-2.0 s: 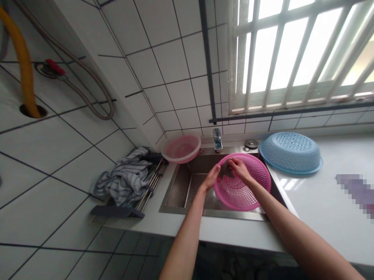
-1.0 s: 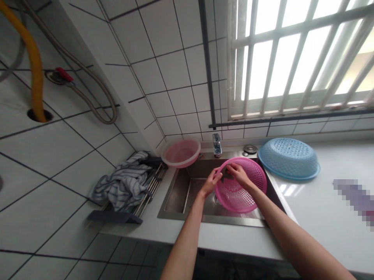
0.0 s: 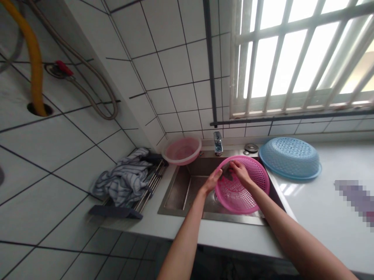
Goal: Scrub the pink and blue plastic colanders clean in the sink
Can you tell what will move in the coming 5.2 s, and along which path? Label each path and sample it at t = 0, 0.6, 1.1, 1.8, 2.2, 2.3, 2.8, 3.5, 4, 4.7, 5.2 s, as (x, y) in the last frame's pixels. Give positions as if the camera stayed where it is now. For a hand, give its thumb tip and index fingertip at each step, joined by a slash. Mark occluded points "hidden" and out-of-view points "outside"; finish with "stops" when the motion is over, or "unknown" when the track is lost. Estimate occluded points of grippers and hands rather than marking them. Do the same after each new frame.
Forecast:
green scouring pad: (227, 172) (222, 179) (223, 179) (219, 181) (221, 186) (219, 183) (219, 187) (224, 172) (223, 174) (227, 175) (226, 172)
right hand: (227, 165)/(226, 168) (221, 171)/(221, 174) (218, 176)/(218, 180) (219, 174)/(219, 176) (218, 177)/(218, 179) (219, 174)/(219, 177) (218, 179)/(218, 181) (227, 164)/(227, 168) (226, 165)/(227, 169) stops

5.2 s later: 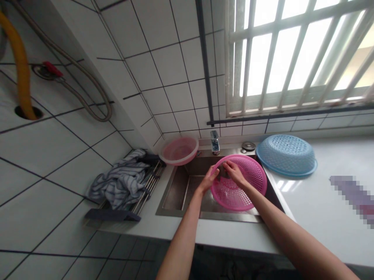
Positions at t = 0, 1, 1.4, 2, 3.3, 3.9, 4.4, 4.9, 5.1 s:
green scouring pad: (223, 171) (223, 172) (220, 174) (225, 169) (213, 188) (215, 181) (218, 175) (219, 174) (222, 173)
right hand: (221, 166)/(221, 169) (222, 165)/(222, 168) (221, 165)/(221, 169) (224, 162)/(224, 166) (211, 177)/(211, 180) (216, 172)/(216, 176) (221, 166)/(221, 169) stops

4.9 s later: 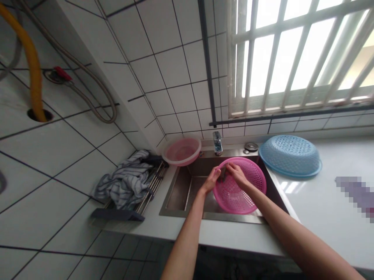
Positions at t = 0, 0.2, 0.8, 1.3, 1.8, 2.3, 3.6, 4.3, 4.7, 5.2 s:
green scouring pad: (223, 174) (225, 174) (218, 185) (221, 183) (225, 172) (226, 171) (219, 183) (227, 171) (223, 175) (221, 185)
right hand: (225, 166)/(225, 168) (224, 168)/(223, 170) (217, 176)/(216, 179) (219, 175)/(220, 179) (225, 166)/(225, 170) (226, 165)/(226, 169) (219, 174)/(218, 176) (228, 163)/(227, 167) (225, 166)/(225, 170) (219, 173)/(219, 177)

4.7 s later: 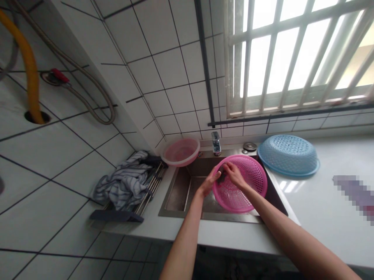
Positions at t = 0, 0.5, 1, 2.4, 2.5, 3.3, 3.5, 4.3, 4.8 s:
pink plastic colander: (240, 184) (239, 185) (240, 185) (238, 184) (240, 184) (222, 181) (221, 183) (223, 188) (224, 188)
green scouring pad: (222, 175) (220, 185) (221, 180) (220, 188) (226, 172) (225, 172) (217, 173) (214, 164) (230, 165)
left hand: (220, 173)/(223, 165) (219, 173)/(223, 167) (219, 173)/(222, 167) (219, 172)/(222, 168) (222, 172)/(223, 167) (219, 174)/(213, 164) (217, 175)/(214, 166) (216, 176)/(216, 166) (217, 179)/(218, 168)
right hand: (224, 167)/(224, 170) (218, 174)/(217, 177) (219, 173)/(218, 175) (217, 179)/(216, 180) (227, 165)/(225, 167) (224, 169)/(223, 172) (219, 173)/(216, 172) (221, 166)/(215, 165) (231, 171)/(228, 171)

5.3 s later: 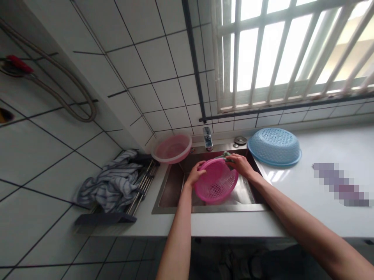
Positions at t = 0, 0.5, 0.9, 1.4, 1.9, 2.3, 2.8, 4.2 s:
pink plastic colander: (216, 180) (214, 182) (219, 180) (221, 186) (221, 187) (222, 186) (219, 182) (218, 181)
green scouring pad: (227, 158) (216, 160) (219, 160) (212, 164) (212, 165) (216, 163) (221, 159) (227, 163)
left hand: (206, 173)/(207, 163) (207, 174)/(208, 164) (205, 167)/(208, 160) (208, 168)/(211, 167) (210, 169)/(213, 168) (209, 169)/(211, 169) (206, 167)/(209, 165) (203, 166)/(206, 164)
right hand: (226, 163)/(223, 160) (222, 167)/(218, 165) (222, 163)/(218, 159) (221, 167)/(213, 163) (221, 167)/(213, 164) (222, 166)/(215, 163) (226, 164)/(219, 160) (227, 161)/(227, 159)

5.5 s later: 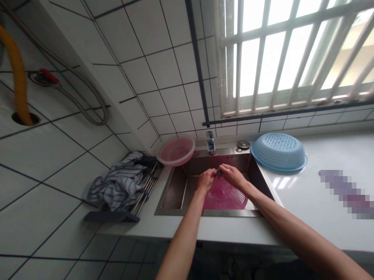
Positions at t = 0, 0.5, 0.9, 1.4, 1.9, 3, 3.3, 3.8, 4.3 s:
pink plastic colander: (225, 192) (224, 188) (219, 186) (222, 188) (223, 186) (223, 190) (221, 182) (221, 185) (222, 185)
green scouring pad: (219, 173) (226, 167) (226, 169) (223, 167) (228, 166) (218, 170) (230, 164) stops
left hand: (215, 174)/(218, 174) (209, 172)/(211, 165) (209, 170)/(212, 165) (210, 170)/(213, 165) (207, 170)/(210, 166) (212, 171)/(217, 168) (204, 168)/(205, 164) (207, 169)/(210, 165) (206, 169)/(208, 166)
right hand: (223, 172)/(220, 172) (227, 168)/(224, 166) (227, 169)/(223, 167) (226, 169)/(220, 163) (230, 168)/(225, 164) (224, 171)/(217, 167) (232, 166)/(227, 160) stops

